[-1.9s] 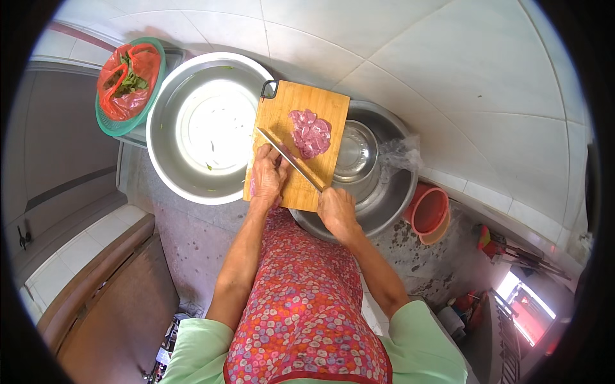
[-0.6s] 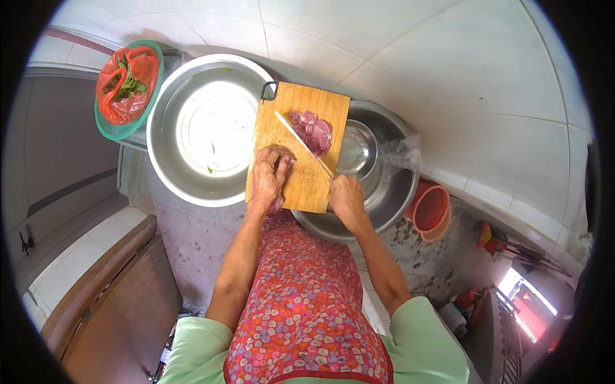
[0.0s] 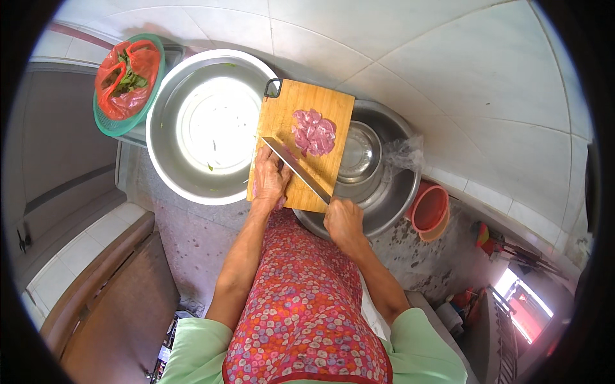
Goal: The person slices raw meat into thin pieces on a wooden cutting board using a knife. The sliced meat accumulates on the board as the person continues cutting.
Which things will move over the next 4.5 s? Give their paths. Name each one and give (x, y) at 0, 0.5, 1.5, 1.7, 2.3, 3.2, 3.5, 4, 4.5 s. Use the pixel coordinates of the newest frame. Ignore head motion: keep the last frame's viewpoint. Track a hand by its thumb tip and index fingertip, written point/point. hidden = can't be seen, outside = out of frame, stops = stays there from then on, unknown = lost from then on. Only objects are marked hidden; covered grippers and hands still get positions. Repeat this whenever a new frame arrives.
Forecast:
steel kitchen cleaver: (297, 170) (286, 155) (297, 168) (306, 155) (289, 158) (335, 171) (298, 171) (279, 155) (273, 148)
right hand: (331, 210)/(332, 211) (315, 199)/(317, 197) (322, 206)/(324, 202) (334, 195)/(337, 197) (316, 196)/(324, 200) (352, 210)/(356, 215) (329, 208)/(331, 211) (310, 194)/(311, 195) (305, 190)/(308, 185)

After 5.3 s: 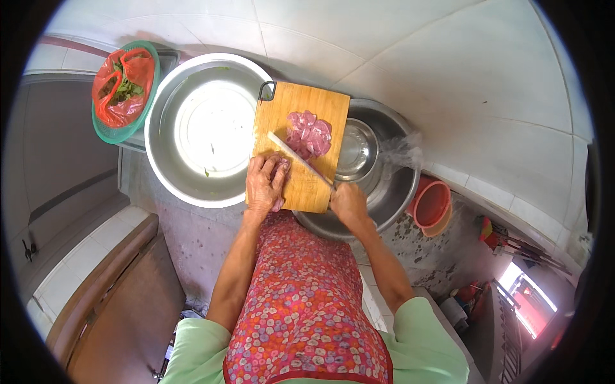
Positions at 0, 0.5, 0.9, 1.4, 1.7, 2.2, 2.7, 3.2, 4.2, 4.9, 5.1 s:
steel kitchen cleaver: (301, 159) (286, 163) (275, 157) (286, 166) (272, 156) (303, 134) (295, 161) (279, 151) (258, 133) (288, 159) (287, 159)
chunk of raw meat: (278, 182) (277, 184) (277, 183) (277, 184) (277, 185) (281, 170) (281, 173) (282, 176) stops
right hand: (332, 196)/(335, 197) (316, 203)/(320, 202) (308, 193)/(310, 190) (316, 202)/(319, 198) (303, 188)/(306, 187) (327, 173)/(334, 178) (333, 196)/(335, 197) (316, 185)/(318, 184) (295, 167)/(295, 167) (326, 190)/(331, 190) (324, 191)/(329, 190)

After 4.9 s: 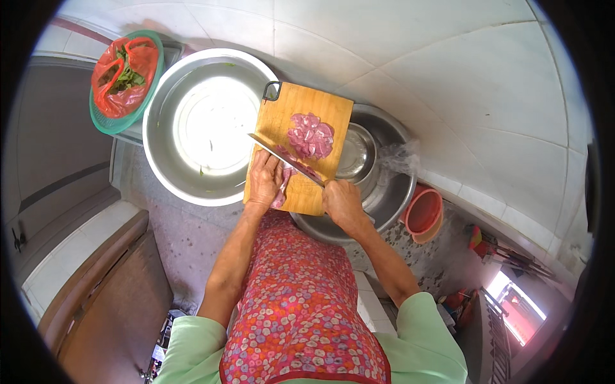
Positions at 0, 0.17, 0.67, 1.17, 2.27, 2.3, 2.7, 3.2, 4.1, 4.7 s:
steel kitchen cleaver: (287, 159) (287, 160) (287, 160) (284, 154) (291, 141) (292, 148) (281, 147) (289, 157) (270, 149) (290, 170)
left hand: (280, 163)/(282, 155) (279, 164)/(282, 156) (279, 163)/(281, 155) (279, 159)/(279, 159) (288, 162)/(281, 154) (289, 165)/(282, 155) (287, 171)/(285, 162) (281, 165)/(281, 153) (277, 164)/(277, 158) (286, 174)/(282, 159)
right hand: (324, 193)/(330, 193) (322, 194)/(327, 193) (321, 190)/(322, 190) (311, 188)/(313, 183) (326, 183)/(330, 183) (328, 186)/(331, 187) (305, 186)/(309, 181) (322, 193)/(326, 194) (305, 182)/(305, 183) (330, 207)/(331, 204)

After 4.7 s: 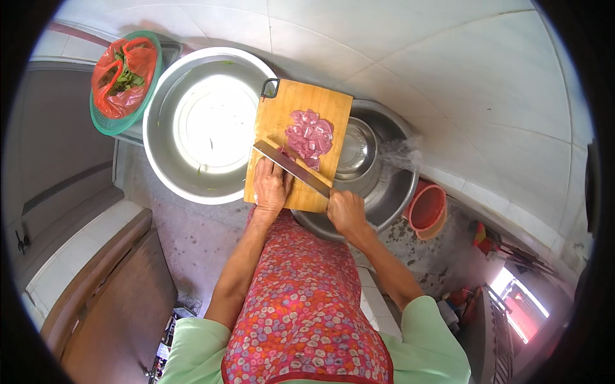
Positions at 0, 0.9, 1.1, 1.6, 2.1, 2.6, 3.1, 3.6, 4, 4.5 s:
steel kitchen cleaver: (292, 167) (287, 164) (278, 155) (281, 157) (286, 163) (287, 166) (284, 165) (291, 171) (290, 167) (288, 158)
left hand: (288, 170)/(284, 156) (283, 166)/(283, 157) (283, 168)/(285, 159) (282, 167)/(281, 157) (281, 166)/(280, 158) (279, 167)/(282, 161) (278, 167)/(281, 160) (279, 167)/(281, 160) (274, 162)/(274, 155) (281, 165)/(278, 159)
right hand: (332, 203)/(333, 201) (323, 196)/(323, 197) (313, 189)/(312, 190) (312, 193)/(313, 192) (327, 196)/(328, 196) (327, 202)/(328, 201) (320, 198)/(319, 201) (322, 202)/(321, 202) (322, 203)/(322, 200) (329, 189)/(332, 191)

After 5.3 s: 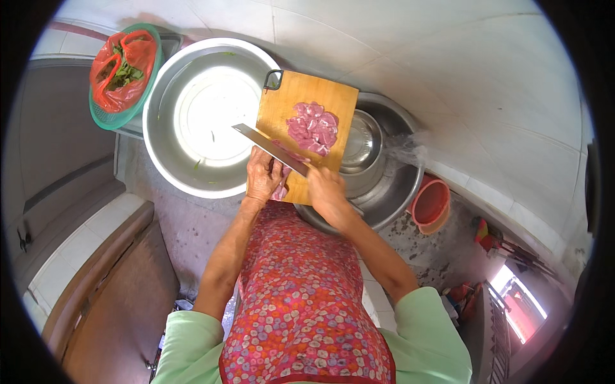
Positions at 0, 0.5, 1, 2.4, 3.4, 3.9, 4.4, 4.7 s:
steel kitchen cleaver: (272, 149) (316, 119) (284, 159) (302, 141) (287, 163) (291, 164) (281, 153) (289, 150)
right hand: (308, 179)/(308, 181) (335, 163)/(340, 166) (324, 195)/(325, 192) (334, 183)/(335, 185) (322, 196)/(323, 198) (322, 203)/(323, 198) (310, 196)/(313, 190) (322, 187)/(327, 187)

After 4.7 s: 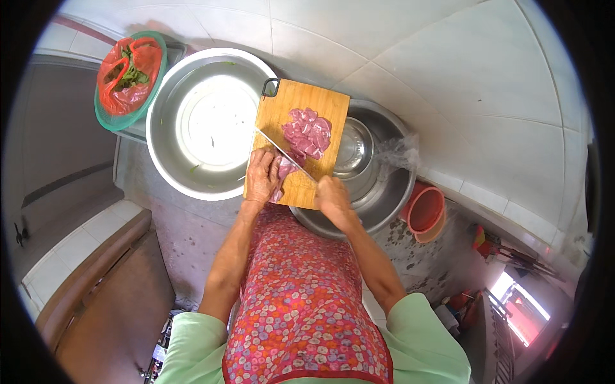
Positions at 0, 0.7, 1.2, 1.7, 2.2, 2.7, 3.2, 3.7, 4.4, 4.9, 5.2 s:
steel kitchen cleaver: (285, 155) (287, 163) (306, 150) (297, 158) (288, 170) (286, 167) (273, 151) (286, 162) (269, 142) (284, 165) (283, 146)
left hand: (278, 160)/(277, 154) (286, 176)/(281, 156) (281, 171)/(280, 152) (272, 185)/(279, 163) (282, 166)/(281, 153) (280, 162)/(279, 151) (274, 161)/(276, 148) stops
right hand: (317, 190)/(322, 190) (318, 200)/(317, 198) (328, 191)/(331, 193) (319, 199)/(322, 202) (320, 211)/(322, 210) (312, 210)/(314, 210) (303, 193)/(301, 191) (312, 203)/(311, 199) (298, 186)/(296, 182) (309, 205)/(310, 200) (308, 185)/(312, 180)

